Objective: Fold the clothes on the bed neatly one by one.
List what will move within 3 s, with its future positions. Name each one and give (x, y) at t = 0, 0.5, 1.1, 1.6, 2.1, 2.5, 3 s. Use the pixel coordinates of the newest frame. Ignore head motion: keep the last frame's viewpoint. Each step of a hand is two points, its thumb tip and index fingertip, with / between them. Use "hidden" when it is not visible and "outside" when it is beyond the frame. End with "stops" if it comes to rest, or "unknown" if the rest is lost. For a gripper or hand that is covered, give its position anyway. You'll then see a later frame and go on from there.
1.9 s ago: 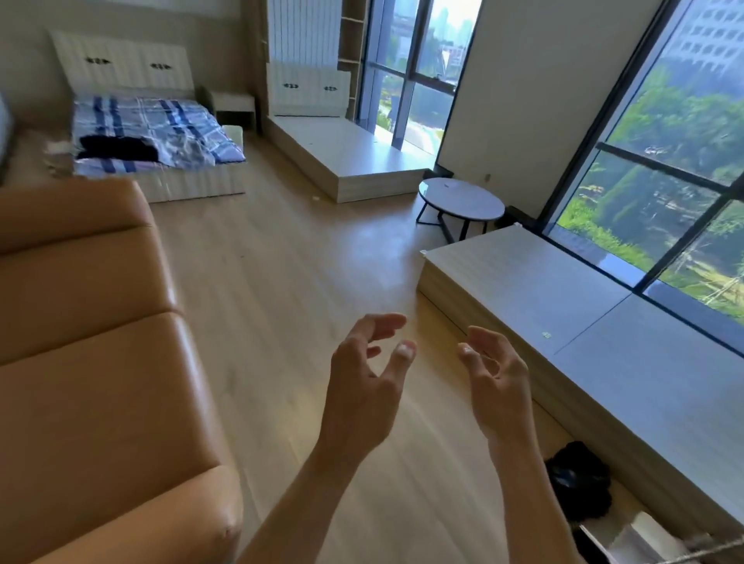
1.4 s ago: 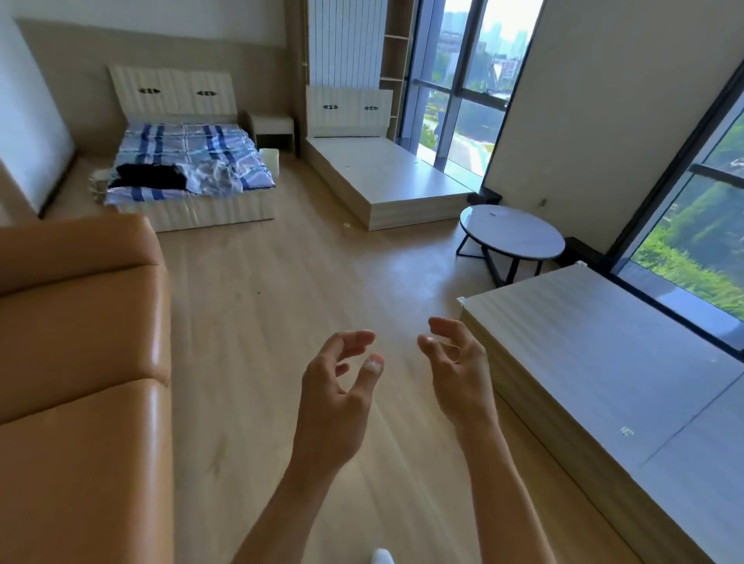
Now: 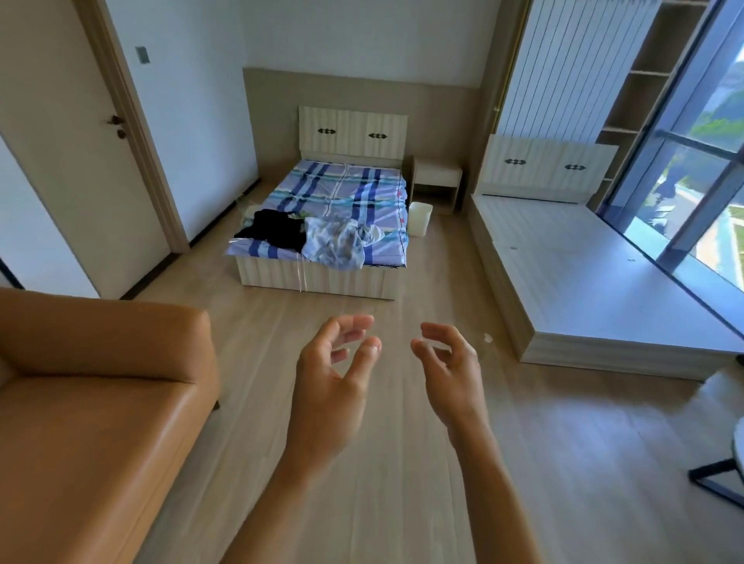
left hand: (377, 334)/(377, 321) (359, 207)/(359, 204) (334, 146)/(335, 145) (338, 126)/(340, 127) (332, 134)/(334, 135) (332, 168)/(333, 171) (336, 201)/(336, 204)
right hand: (415, 337)/(420, 323) (390, 225)/(390, 218) (354, 167)/(355, 165) (349, 144)/(349, 145) (344, 159)/(345, 160) (342, 202)/(346, 203) (342, 225)/(355, 228)

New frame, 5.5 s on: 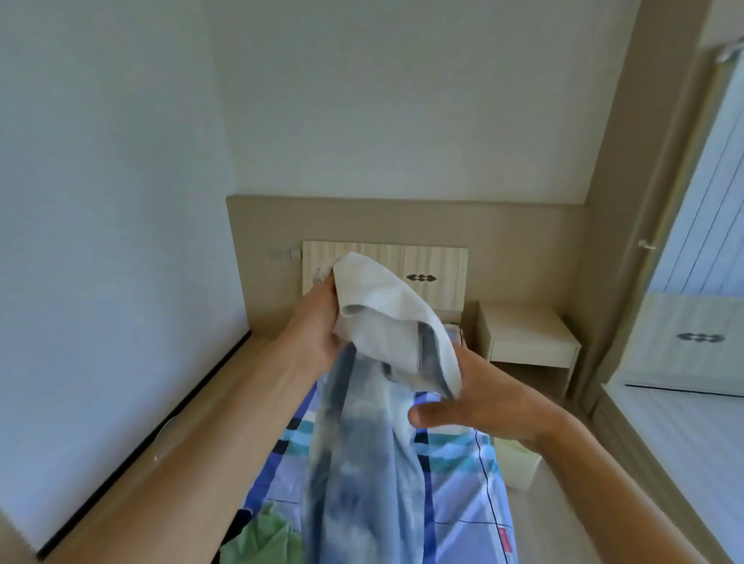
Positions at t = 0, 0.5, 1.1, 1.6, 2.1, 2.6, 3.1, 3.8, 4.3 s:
blue and white tie-dye dress: (370, 436) (384, 360) (418, 354) (401, 359) (369, 366) (428, 364) (451, 384) (413, 372) (395, 392)
left hand: (346, 281)/(365, 289) (336, 202)/(332, 229) (302, 217)/(312, 194) (282, 135)/(297, 142) (325, 199)/(289, 187) (249, 244)/(259, 248) (352, 292)/(322, 275) (454, 182)/(448, 230) (390, 255)/(399, 235)
right hand: (401, 415)/(399, 343) (465, 206)/(441, 203) (460, 155)/(466, 134) (523, 145)/(507, 155) (483, 135)/(485, 168) (549, 113)/(531, 143) (555, 185)/(567, 205) (448, 210)/(440, 218) (434, 281)/(425, 227)

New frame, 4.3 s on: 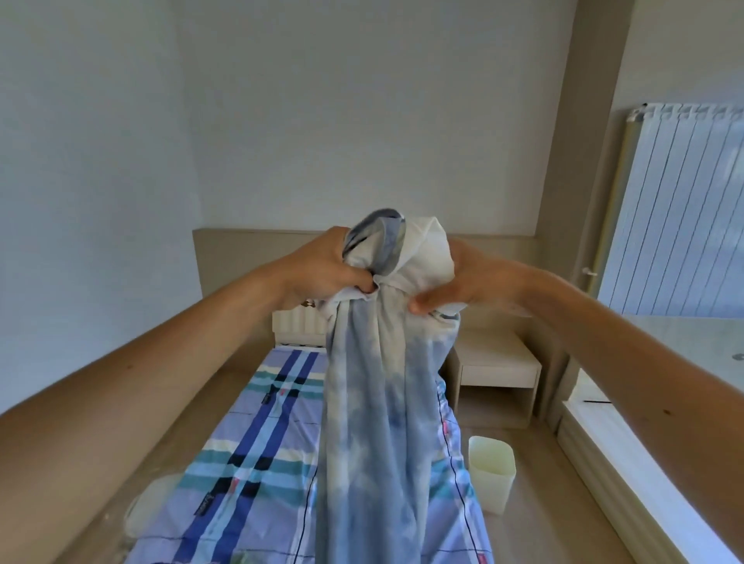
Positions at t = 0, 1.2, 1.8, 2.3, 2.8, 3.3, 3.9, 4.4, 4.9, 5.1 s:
blue and white tie-dye dress: (378, 419) (428, 332) outside outside outside outside outside outside outside outside
left hand: (373, 293)/(380, 275) (402, 275)/(395, 271) outside outside outside outside outside outside outside outside
right hand: (411, 315)/(401, 267) (457, 285)/(462, 276) outside outside outside outside outside outside outside outside

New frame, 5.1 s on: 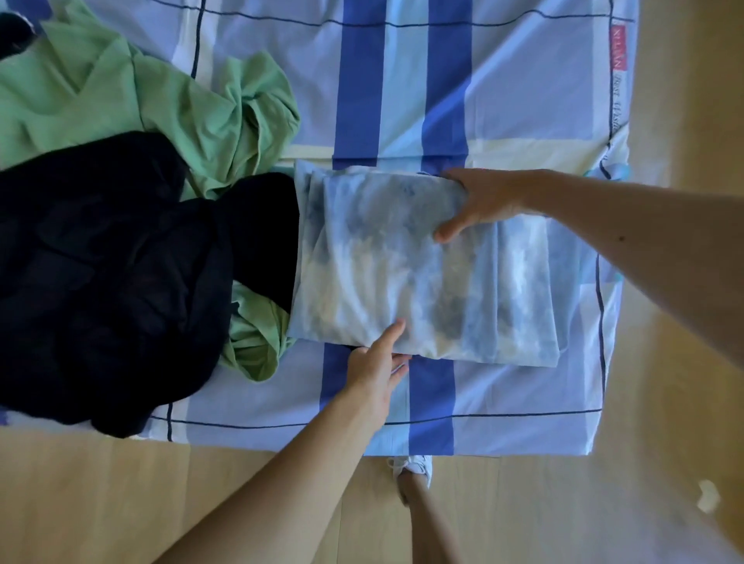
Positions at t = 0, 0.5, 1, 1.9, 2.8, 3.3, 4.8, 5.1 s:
blue and white tie-dye dress: (424, 267) (449, 306) (533, 305) (506, 283) stops
black trousers: (128, 279) (128, 279) (128, 279) (128, 279) outside hidden hidden hidden
left hand: (406, 323)/(402, 340) (431, 335)/(414, 316) (487, 292)/(441, 279) (211, 303)/(162, 226) unknown
right hand: (435, 245)/(437, 196) (508, 362)/(490, 334) (551, 332)/(559, 324) (327, 303)/(365, 224) unknown

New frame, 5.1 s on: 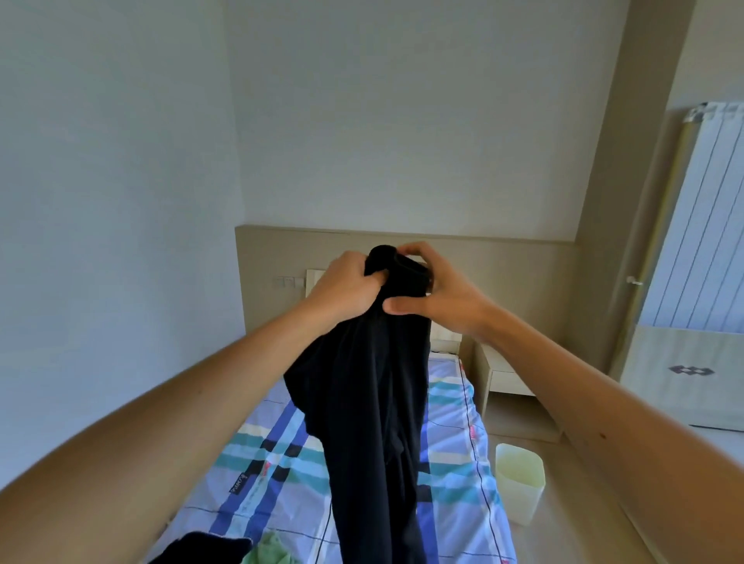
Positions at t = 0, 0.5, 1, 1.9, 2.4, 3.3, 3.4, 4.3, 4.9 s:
black trousers: (372, 407) (396, 408) (380, 417) (366, 456) (391, 362) (400, 555) outside outside outside
left hand: (388, 271)/(380, 293) (345, 290)/(327, 301) (349, 289)/(351, 301) (346, 343)/(362, 339) (366, 220)/(379, 220) (364, 544)/(373, 544) outside outside outside
right hand: (385, 306)/(392, 259) (464, 247)/(455, 255) (435, 293)/(430, 293) (388, 359)/(395, 344) (408, 228)/(408, 216) outside/(419, 551) outside outside outside

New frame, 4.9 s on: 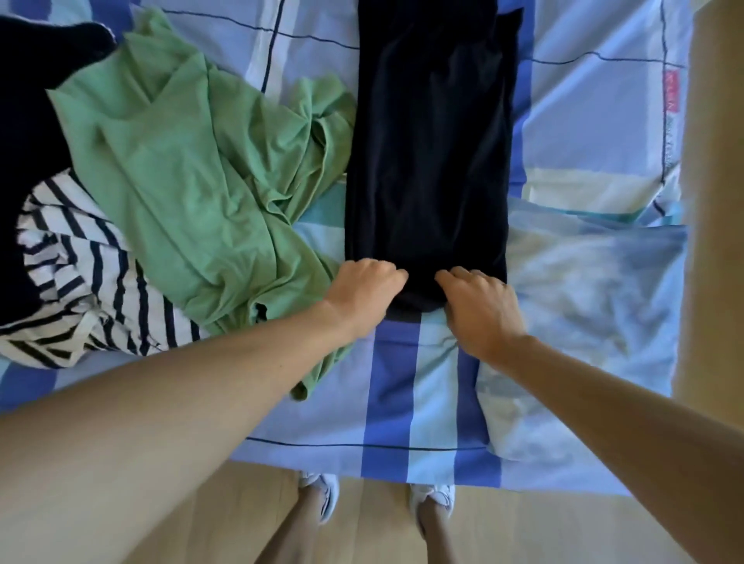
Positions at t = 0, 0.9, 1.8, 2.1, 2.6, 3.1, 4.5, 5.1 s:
black trousers: (432, 163) (404, 282) (407, 288) (488, 267) (612, 348) stops
green shirt: (209, 186) (209, 186) (209, 186) (209, 186) (209, 186) (209, 186) (227, 189) hidden
left hand: (369, 290)/(394, 284) (351, 182)/(353, 144) (380, 296)/(364, 267) (442, 272)/(429, 208) (537, 353)/(518, 273) (541, 400)/(572, 316) (157, 245)/(155, 164) unknown
right hand: (462, 301)/(448, 291) (493, 206)/(489, 170) (413, 297)/(433, 279) (510, 278)/(534, 227) (654, 395)/outside (587, 386)/(614, 332) (292, 221)/(256, 245) unknown

